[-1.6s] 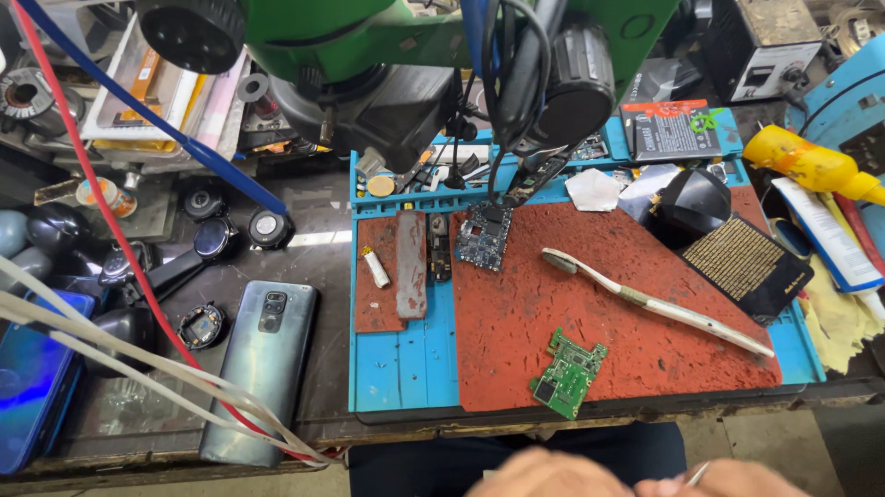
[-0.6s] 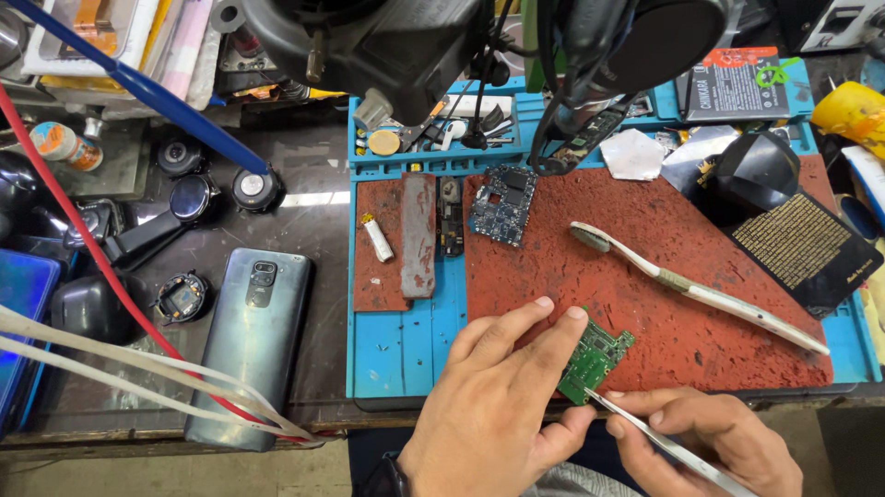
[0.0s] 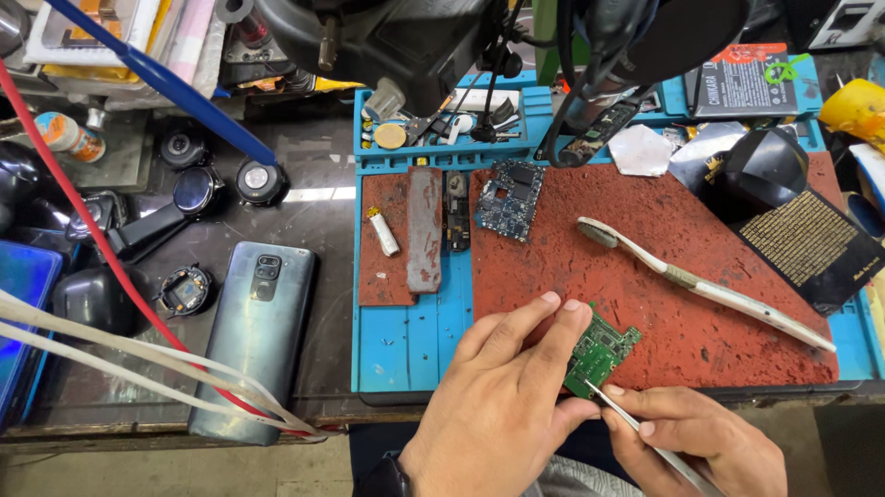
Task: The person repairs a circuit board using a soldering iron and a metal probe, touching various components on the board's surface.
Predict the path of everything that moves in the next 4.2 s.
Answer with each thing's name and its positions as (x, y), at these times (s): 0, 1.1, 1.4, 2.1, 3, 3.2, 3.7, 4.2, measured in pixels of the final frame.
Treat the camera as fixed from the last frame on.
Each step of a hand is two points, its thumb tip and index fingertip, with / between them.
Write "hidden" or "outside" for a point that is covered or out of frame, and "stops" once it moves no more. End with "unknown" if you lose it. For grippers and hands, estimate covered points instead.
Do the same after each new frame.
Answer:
metal tweezers: (664, 449) (669, 447) (669, 448) (676, 453) (689, 454) (678, 454) (688, 445) (677, 446)

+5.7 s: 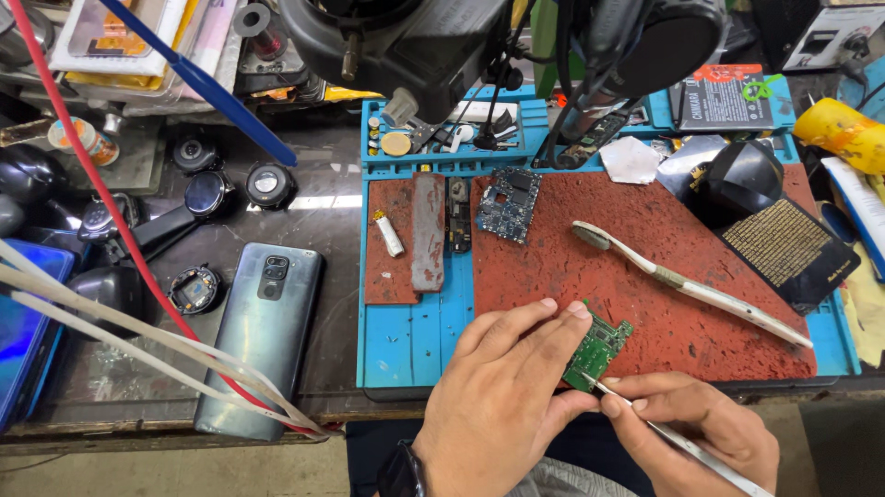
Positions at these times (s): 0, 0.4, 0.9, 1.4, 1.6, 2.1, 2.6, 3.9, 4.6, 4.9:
metal tweezers: (680, 439) (679, 440) (677, 441) (681, 442) (691, 445) (693, 443) (696, 435) (691, 438) (673, 437) (707, 443)
left hand: (589, 408)/(579, 315) (587, 407)/(579, 316) (588, 409)/(579, 317) (589, 409)/(579, 316) (590, 409)/(579, 321) (588, 408)/(578, 326) (590, 409)/(579, 327) (587, 408)/(580, 340) stops
right hand: (612, 409)/(637, 413) (608, 405)/(630, 407) (607, 407)/(632, 412) (608, 407)/(635, 411) (611, 413)/(633, 413) (611, 410)/(632, 410) (620, 405)/(640, 396) (616, 408)/(631, 398) (617, 425)/(629, 417) (621, 422)/(641, 414)

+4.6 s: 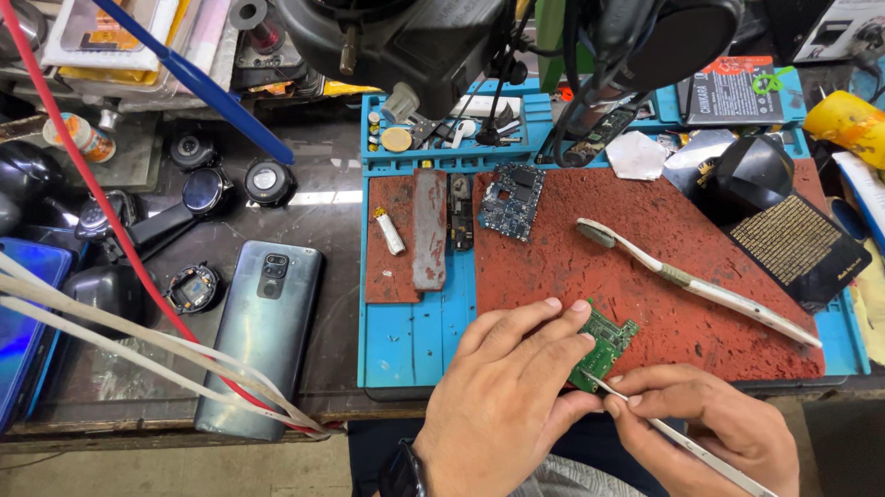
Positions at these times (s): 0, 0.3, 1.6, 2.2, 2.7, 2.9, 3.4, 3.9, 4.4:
metal tweezers: (680, 438) (721, 444) (738, 451) (759, 442) (727, 446) (724, 447) (721, 451) (719, 452) (712, 447)
left hand: (590, 409)/(583, 338) (592, 409)/(584, 338) (596, 408)/(584, 345) (594, 403)/(584, 394) (597, 403)/(582, 351) stops
right hand: (623, 424)/(636, 417) (628, 421)/(648, 414) (622, 417)/(640, 415) (651, 409)/(677, 409) (616, 408)/(636, 407) (616, 408)/(631, 405) (620, 419)/(643, 420) (618, 416)/(640, 416) (618, 416)/(639, 413)

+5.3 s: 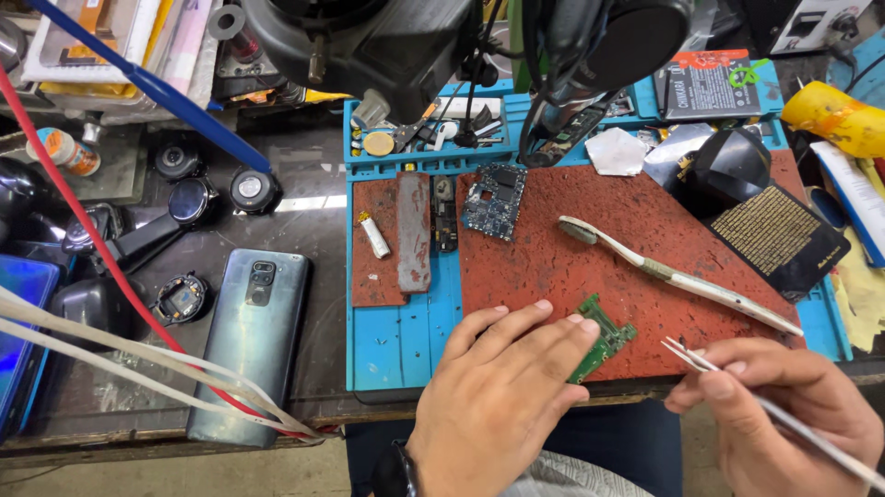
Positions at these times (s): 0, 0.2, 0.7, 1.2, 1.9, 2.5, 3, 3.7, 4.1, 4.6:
metal tweezers: (777, 413) (780, 404) (670, 427) (668, 433) (694, 186) stops
green-handled soldering iron: hidden hidden hidden hidden hidden hidden outside (759, 392) stops
left hand: (581, 398)/(592, 334) (594, 401)/(575, 319) (596, 395)/(566, 317) (596, 396)/(567, 319) (599, 397)/(580, 351) (591, 409)/(582, 344) (603, 400)/(578, 336) (603, 397)/(572, 352) unknown
right hand: (717, 374)/(734, 373) (720, 374)/(733, 367) (621, 408)/(636, 384) (625, 401)/(645, 388) (771, 118)/(776, 127) unknown

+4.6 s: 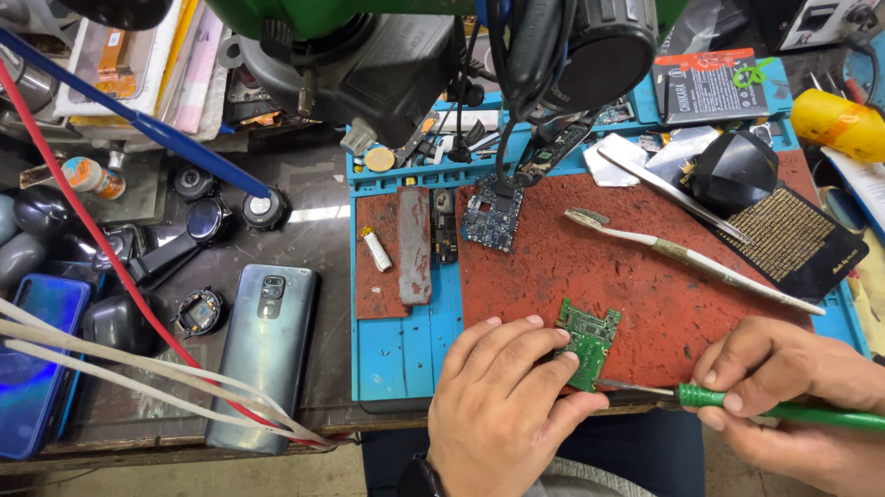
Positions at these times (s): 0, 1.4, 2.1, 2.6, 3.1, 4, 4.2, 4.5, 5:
green circuit board: (585, 345) (584, 345) (584, 344) (583, 345) (584, 345) (581, 345) (589, 357) (580, 356) (564, 361)
green-handled soldering iron: (761, 406) (760, 402) (751, 405) (749, 402) (743, 403) (808, 382) (846, 374) outside outside
left hand: (601, 408)/(567, 368) (602, 410)/(569, 354) (601, 409)/(568, 343) (601, 408)/(568, 342) (600, 410)/(567, 344) (604, 398)/(562, 339) (610, 408)/(564, 352) (580, 398)/(552, 359) (539, 369)/(525, 345)
right hand: (703, 414)/(737, 410) (705, 407)/(738, 401) (698, 415)/(727, 408) (698, 408)/(726, 400) (694, 413)/(718, 402) (758, 394)/(789, 384) (810, 393)/(836, 373) (876, 374)/outside (866, 385)/outside

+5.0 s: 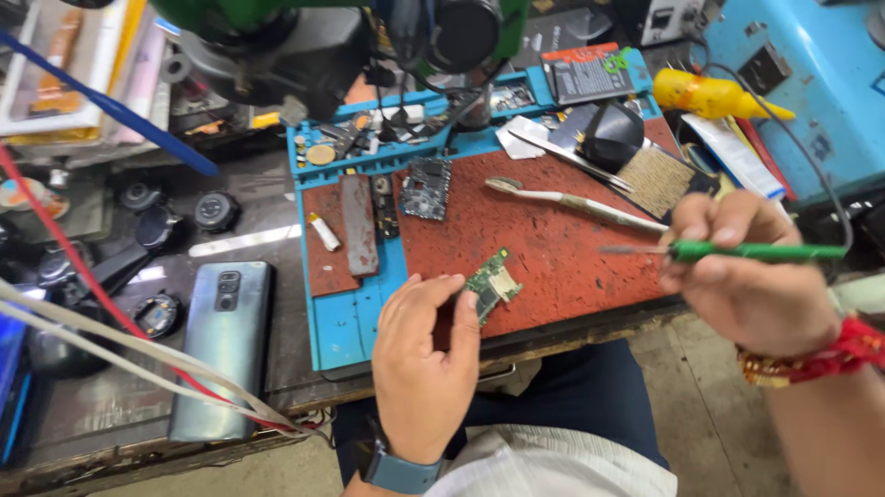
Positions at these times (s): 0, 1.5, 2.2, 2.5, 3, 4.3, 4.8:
green-handled soldering iron: (736, 251) (629, 291) (649, 306) stops
left hand: (469, 297)/(455, 279) (503, 326)/(462, 315) (468, 337)/(462, 283) (475, 331)/(466, 301) (481, 333)/(461, 249) stops
right hand: (708, 271)/(734, 261) (603, 290)/(607, 273) (622, 322)/(635, 307) (619, 322)/(634, 311) (613, 329)/(627, 313) (613, 325)/(624, 310) (612, 320)/(624, 307)

